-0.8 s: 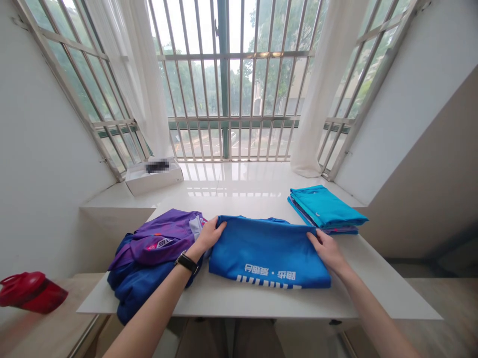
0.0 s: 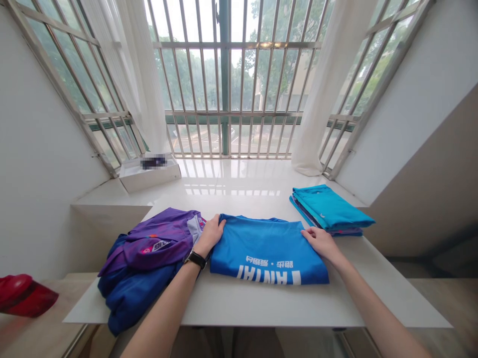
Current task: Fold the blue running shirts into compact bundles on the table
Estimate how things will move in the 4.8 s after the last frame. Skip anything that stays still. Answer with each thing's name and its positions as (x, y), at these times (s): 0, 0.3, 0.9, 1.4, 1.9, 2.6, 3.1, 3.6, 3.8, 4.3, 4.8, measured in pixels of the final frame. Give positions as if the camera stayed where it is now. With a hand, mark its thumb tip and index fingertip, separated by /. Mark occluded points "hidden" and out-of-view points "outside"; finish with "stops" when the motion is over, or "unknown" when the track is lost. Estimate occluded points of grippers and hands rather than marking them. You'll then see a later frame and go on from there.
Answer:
blue running shirt with white lettering: (267, 251) (267, 249) (266, 247) (271, 248) (265, 247) (268, 248) (269, 241) stops
left hand: (224, 221)/(224, 222) (224, 220)/(224, 219) (250, 253)/(247, 235) (250, 250)/(246, 232) (252, 256)/(242, 233) (260, 261)/(257, 239) (261, 252)/(258, 232) (261, 252)/(259, 231) (256, 248)/(255, 232) (228, 215)/(223, 213) (230, 215)/(231, 210)
right hand: (302, 230)/(305, 236) (302, 228)/(304, 233) (284, 263)/(287, 244) (288, 267)/(295, 247) (288, 268)/(292, 243) (271, 257)/(279, 237) (285, 246)/(296, 233) (242, 207)/(240, 207) (243, 208)/(241, 210) (240, 212)/(238, 214) (238, 215)/(236, 214)

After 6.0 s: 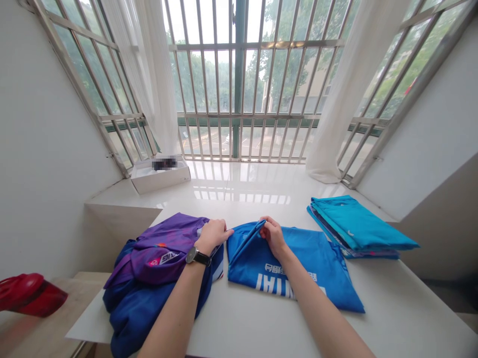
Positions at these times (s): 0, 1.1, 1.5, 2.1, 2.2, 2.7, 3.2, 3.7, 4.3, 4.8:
blue running shirt with white lettering: (291, 265) (293, 264) (292, 263) (291, 264) (292, 264) (290, 263) (280, 260) (280, 257) (265, 245) (264, 240)
left hand: (232, 230)/(225, 231) (232, 236)/(232, 227) (241, 236)/(244, 229) (248, 221)/(244, 232) (249, 229)/(242, 231) (246, 235)/(248, 225) (258, 253)/(261, 239) (254, 245)/(250, 243) (257, 251)/(257, 233) (281, 292)/(277, 280)
right hand: (262, 223)/(260, 224) (261, 224)/(260, 224) (262, 223)/(260, 223) (255, 224)/(254, 220) (253, 225)/(252, 215) (258, 222)/(256, 215) (305, 263)/(303, 256) (287, 278)/(297, 273) (274, 259)/(277, 264) (282, 250)/(280, 255)

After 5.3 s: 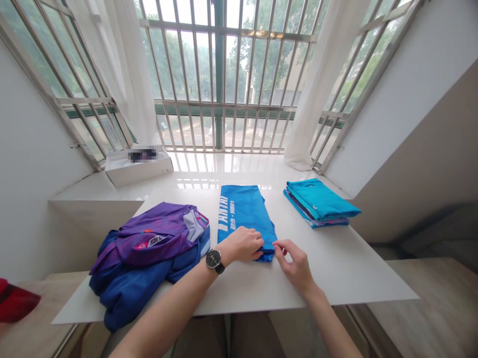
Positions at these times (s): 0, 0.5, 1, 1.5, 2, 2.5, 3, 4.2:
left hand: (261, 252)/(257, 250) (257, 232)/(257, 236) (261, 237)/(260, 236) (254, 249)/(261, 247) (254, 251)/(260, 252) (248, 250)/(258, 251) (235, 251)/(240, 252) (240, 251)/(245, 252)
right hand: (276, 247)/(272, 247) (267, 260)/(260, 257) (263, 243)/(263, 249) (270, 245)/(273, 250) (271, 251)/(266, 251) (273, 254)/(269, 256) (271, 254)/(268, 256) (248, 262)/(242, 261)

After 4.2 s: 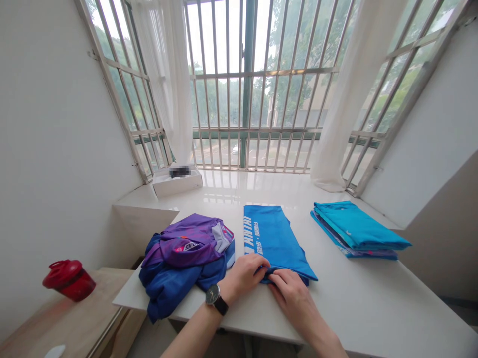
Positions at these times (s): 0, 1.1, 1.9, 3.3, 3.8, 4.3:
left hand: (265, 269)/(270, 270) (267, 275)/(267, 278) (262, 277)/(269, 279) (264, 279)/(268, 281) (280, 267)/(278, 262) (285, 268)/(284, 251)
right hand: (273, 282)/(267, 279) (278, 272)/(275, 272) (302, 278)/(293, 278) (311, 287)/(303, 285) (311, 287)/(305, 286) (284, 256)/(282, 251)

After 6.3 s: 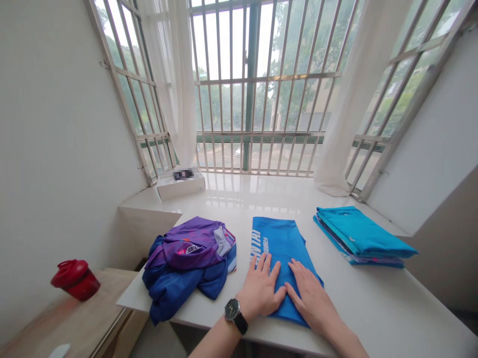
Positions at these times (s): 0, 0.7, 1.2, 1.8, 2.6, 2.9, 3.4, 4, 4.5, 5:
blue running shirt with white lettering: (283, 262) (283, 261) (283, 262) (283, 261) (281, 262) (282, 265) (284, 270) (285, 281) (286, 284) (285, 287)
left hand: (288, 289)/(282, 263) (288, 289)/(282, 263) (288, 289)/(283, 264) (289, 289)/(283, 265) (288, 291)/(283, 266) (288, 292)/(283, 266) (273, 336)/(279, 303) (268, 342)/(277, 326) (268, 347)/(273, 327) (258, 332)/(271, 329)
right hand: (286, 284)/(288, 265) (286, 284)/(288, 266) (286, 284)/(287, 266) (286, 284)/(287, 264) (289, 283)/(290, 264) (300, 292)/(303, 271) (307, 347)/(301, 305) (318, 355)/(310, 322) outside/(313, 329) (333, 348)/(318, 329)

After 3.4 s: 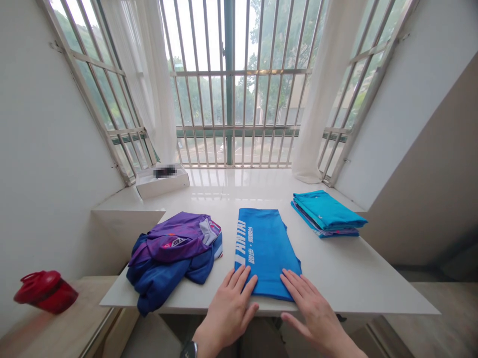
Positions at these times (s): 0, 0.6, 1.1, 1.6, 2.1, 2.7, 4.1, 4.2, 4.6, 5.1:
blue running shirt with white lettering: (265, 249) (266, 257) (267, 260) (266, 263) (264, 250) stops
left hand: (256, 304)/(260, 276) (252, 309)/(259, 295) (252, 312)/(255, 296) (243, 303)/(254, 297) (246, 267)/(246, 272) (241, 256)/(237, 269) (241, 254)/(238, 258) (241, 253)/(239, 257) (239, 251)/(238, 254) (240, 257)/(239, 250)
right hand: (285, 308)/(279, 275) (293, 312)/(286, 287) (299, 313)/(289, 292) (304, 303)/(293, 291) (291, 266)/(289, 272) (286, 258)/(294, 268) (288, 257)/(296, 268) stops

